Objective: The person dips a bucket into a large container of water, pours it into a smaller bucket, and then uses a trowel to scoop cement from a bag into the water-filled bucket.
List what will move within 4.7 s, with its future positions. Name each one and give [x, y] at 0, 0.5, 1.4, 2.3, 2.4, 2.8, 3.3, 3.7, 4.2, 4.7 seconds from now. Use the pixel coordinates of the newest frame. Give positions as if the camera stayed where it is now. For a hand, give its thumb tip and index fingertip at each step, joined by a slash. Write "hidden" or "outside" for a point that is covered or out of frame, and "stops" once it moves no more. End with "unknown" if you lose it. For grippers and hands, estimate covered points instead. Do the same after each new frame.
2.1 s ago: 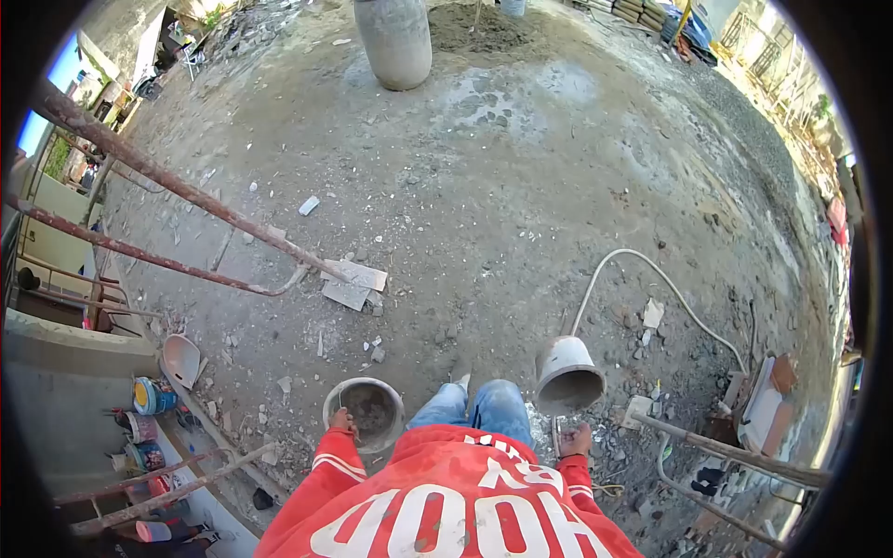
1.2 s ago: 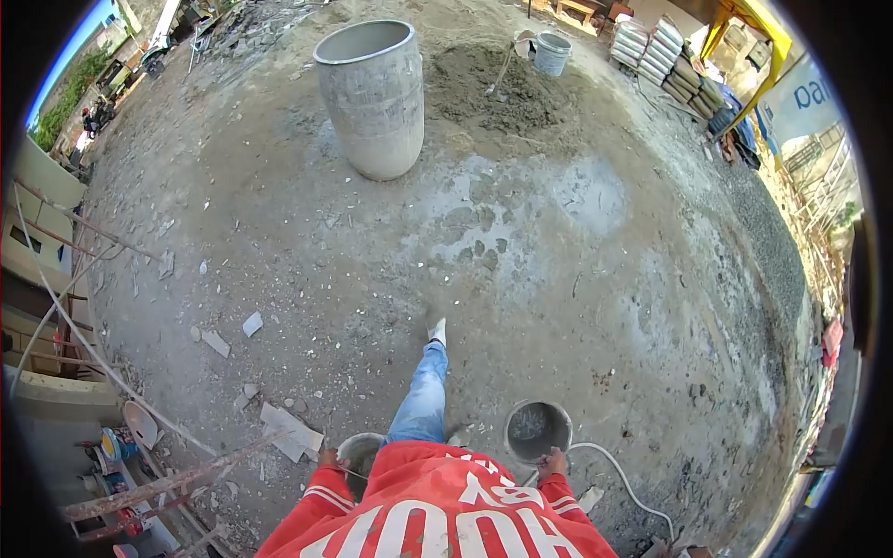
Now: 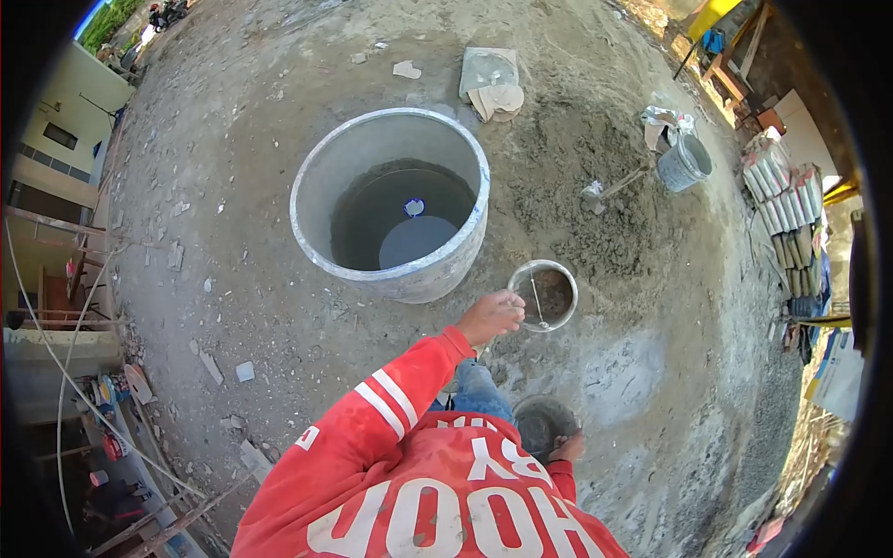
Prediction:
orange cement-stained bucket: [544, 428] [528, 101] [396, 203] [383, 189] [383, 197] [363, 194] [384, 196] [411, 207] [353, 191] [367, 169]
whitish-grey bucket: [541, 296] [580, 338] stops
left hand: [520, 309]/[521, 303] [411, 158]/[411, 140] [397, 202]/[400, 204] [363, 193]/[358, 199] [359, 218]/[356, 224] [379, 187]/[375, 193] [406, 195]/[404, 196] [392, 229]/[389, 230] [387, 178]/[384, 190] [414, 157]/[402, 160]
right hand: [582, 429]/[574, 434] [583, 163]/[574, 174] [407, 178]/[406, 182] [386, 168]/[387, 171] [410, 167]/[411, 172] [445, 165]/[441, 175] [437, 172]/[439, 180] [418, 180]/[422, 189] [435, 169]/[434, 179] [457, 160]/[454, 171]

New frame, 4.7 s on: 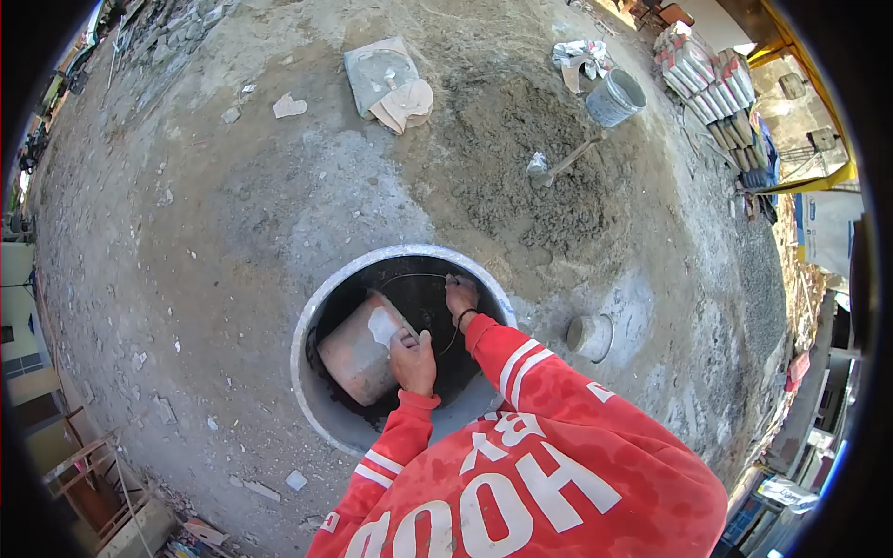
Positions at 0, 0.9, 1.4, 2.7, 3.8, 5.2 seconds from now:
orange cement-stained bucket: [366, 349] [388, 335] [372, 370] [377, 351] [409, 338] [388, 341]
left hand: [426, 332]/[407, 331] [378, 354]/[379, 361] [468, 341]/[429, 329] [370, 338]/[371, 341] [389, 371]/[382, 375] [312, 388]/[289, 387]
right hand: [448, 275]/[448, 285] [401, 313]/[407, 324] [440, 272]/[439, 287] [406, 285]/[404, 291] [435, 309]/[436, 306] [400, 310]/[407, 307]

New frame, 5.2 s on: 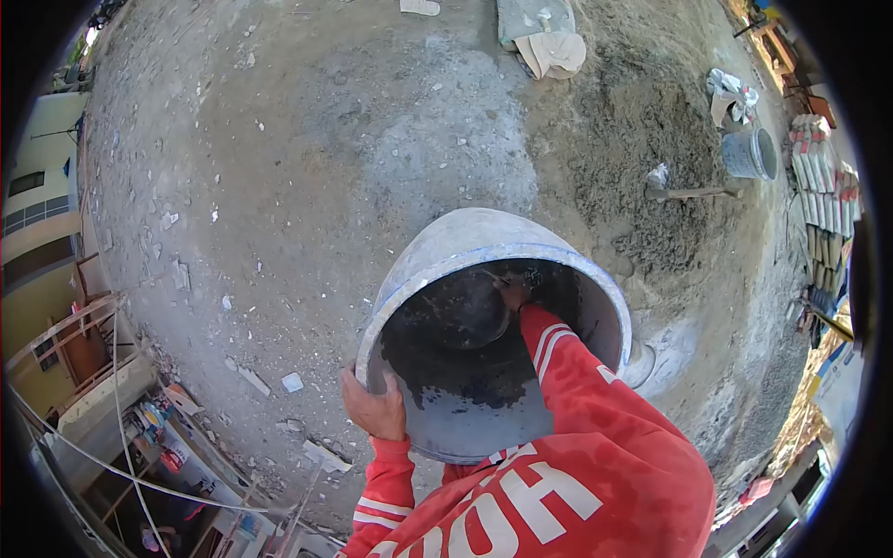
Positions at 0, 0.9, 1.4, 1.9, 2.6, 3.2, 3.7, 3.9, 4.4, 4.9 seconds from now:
orange cement-stained bucket: [465, 310] [502, 304] [501, 448] hidden [649, 547] [454, 519] [473, 507] [491, 447] [445, 333] [487, 306]
large grey water barrel: [493, 339] [493, 356] [493, 363] [493, 353] [498, 367] [486, 363] [493, 366] [491, 357] [494, 346] [489, 335]
left hand: [384, 373]/[355, 364] [374, 395]/[342, 386] [382, 442]/[347, 435] [408, 456]/[382, 457] [410, 474]/[393, 474] [407, 460]/[372, 460] [375, 426]/[340, 414] [374, 423]/[342, 411] [369, 406]/[341, 394] [369, 385]/[350, 369]
right hand: [493, 283]/[499, 280] [518, 332]/[509, 320] [560, 478]/[560, 489] unknown

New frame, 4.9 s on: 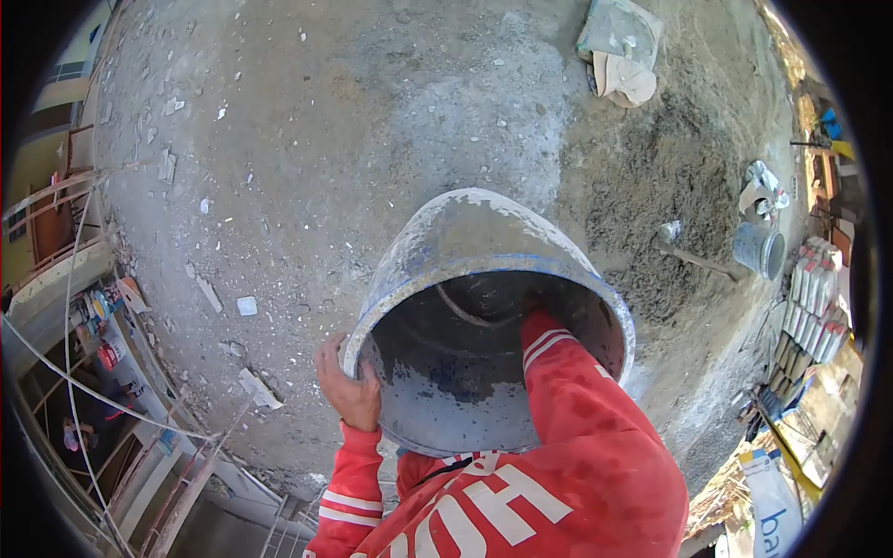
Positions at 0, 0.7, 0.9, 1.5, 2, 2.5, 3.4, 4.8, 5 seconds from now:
orange cement-stained bucket: [481, 297] [513, 276] [511, 308] [486, 324] [439, 297] [452, 306] [494, 312] [680, 404] [693, 367]
large grey water barrel: [487, 332] [489, 347] [490, 346] [490, 346] [490, 346] [490, 346] [490, 346] [466, 317] [454, 312]
left hand: [363, 360]/[346, 336] [361, 398]/[338, 384] [456, 425]/[462, 418] [478, 370]/[462, 363] [479, 380]/[463, 365] [551, 409]/[531, 387] [448, 363]/[444, 349] [668, 375]/[646, 364] [668, 380]/[647, 373]
right hand: [544, 240]/[552, 242] [495, 330]/[499, 341] [526, 382]/[524, 386] [538, 368]/[534, 371] [569, 341]/[556, 344] [582, 317]/[571, 318] [517, 419]/[516, 413] [720, 411]/[715, 418] [735, 376]/[730, 382]

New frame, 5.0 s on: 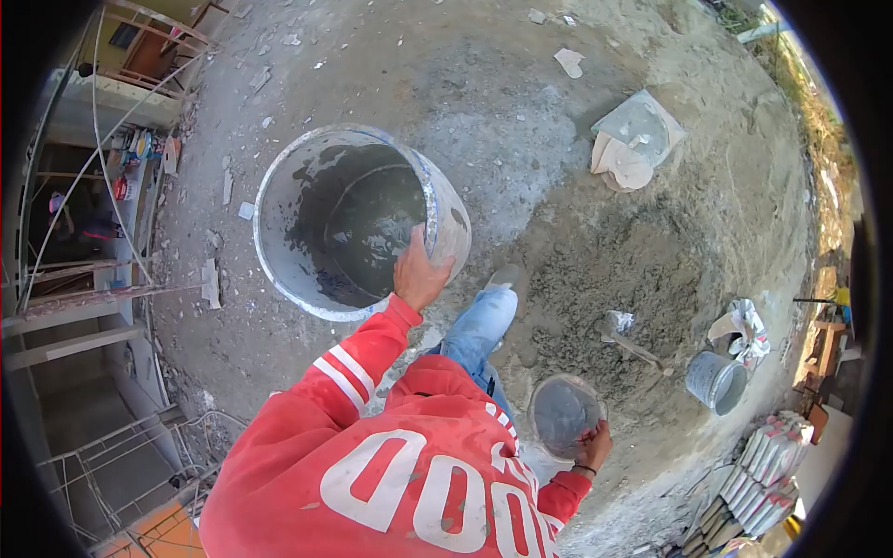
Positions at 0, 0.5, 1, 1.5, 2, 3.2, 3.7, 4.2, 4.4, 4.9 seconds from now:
orange cement-stained bucket: [568, 417] [614, 214] [588, 95] [565, 119] [567, 131] stops
large grey water barrel: [359, 223] [383, 230] stops
wooden-handled trowel: [639, 141] [639, 141] [639, 141] [639, 141] [639, 141] [655, 161] [643, 147] [646, 146] [640, 138] [583, 123]
left hand: [447, 256]/[421, 227] [619, 153]/[617, 155] [626, 64]/[620, 64] [591, 93]/[588, 94] [554, 96]/[547, 89] [612, 191]/[594, 183] [611, 191]/[594, 183] [596, 168]/[579, 162] [570, 136]/[555, 137] [551, 137]/[546, 139]
right hand: [604, 419]/[597, 426] [637, 190]/[638, 193] [729, 205]/[736, 212] [687, 144]/[686, 148] [636, 133]/[641, 142] [653, 157]/[657, 158] [640, 143]/[641, 145] [640, 142]/[642, 143] [634, 136]/[637, 136] [590, 118]/[588, 123]

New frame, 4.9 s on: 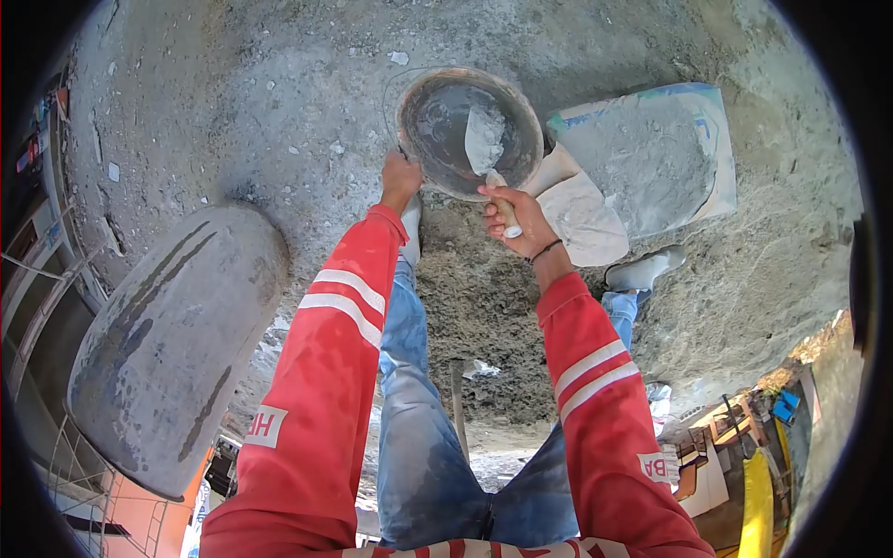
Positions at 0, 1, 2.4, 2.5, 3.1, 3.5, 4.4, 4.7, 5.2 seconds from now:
orange cement-stained bucket: [469, 134] [461, 138] [469, 137] [470, 136] [466, 138] [462, 143] [458, 145] stops
wooden-handled trowel: [488, 160] [657, 253] [628, 206] [598, 209] [465, 171] [609, 163] [703, 219] [649, 215] [641, 208]
right hand: [492, 187]/[483, 192] [645, 270]/[655, 268] [601, 253]/[606, 254] [576, 263]/[580, 263] [480, 187]/[470, 193] [604, 201]/[601, 210] [696, 231]/[705, 229] [640, 226]/[650, 223] [626, 215]/[628, 215]

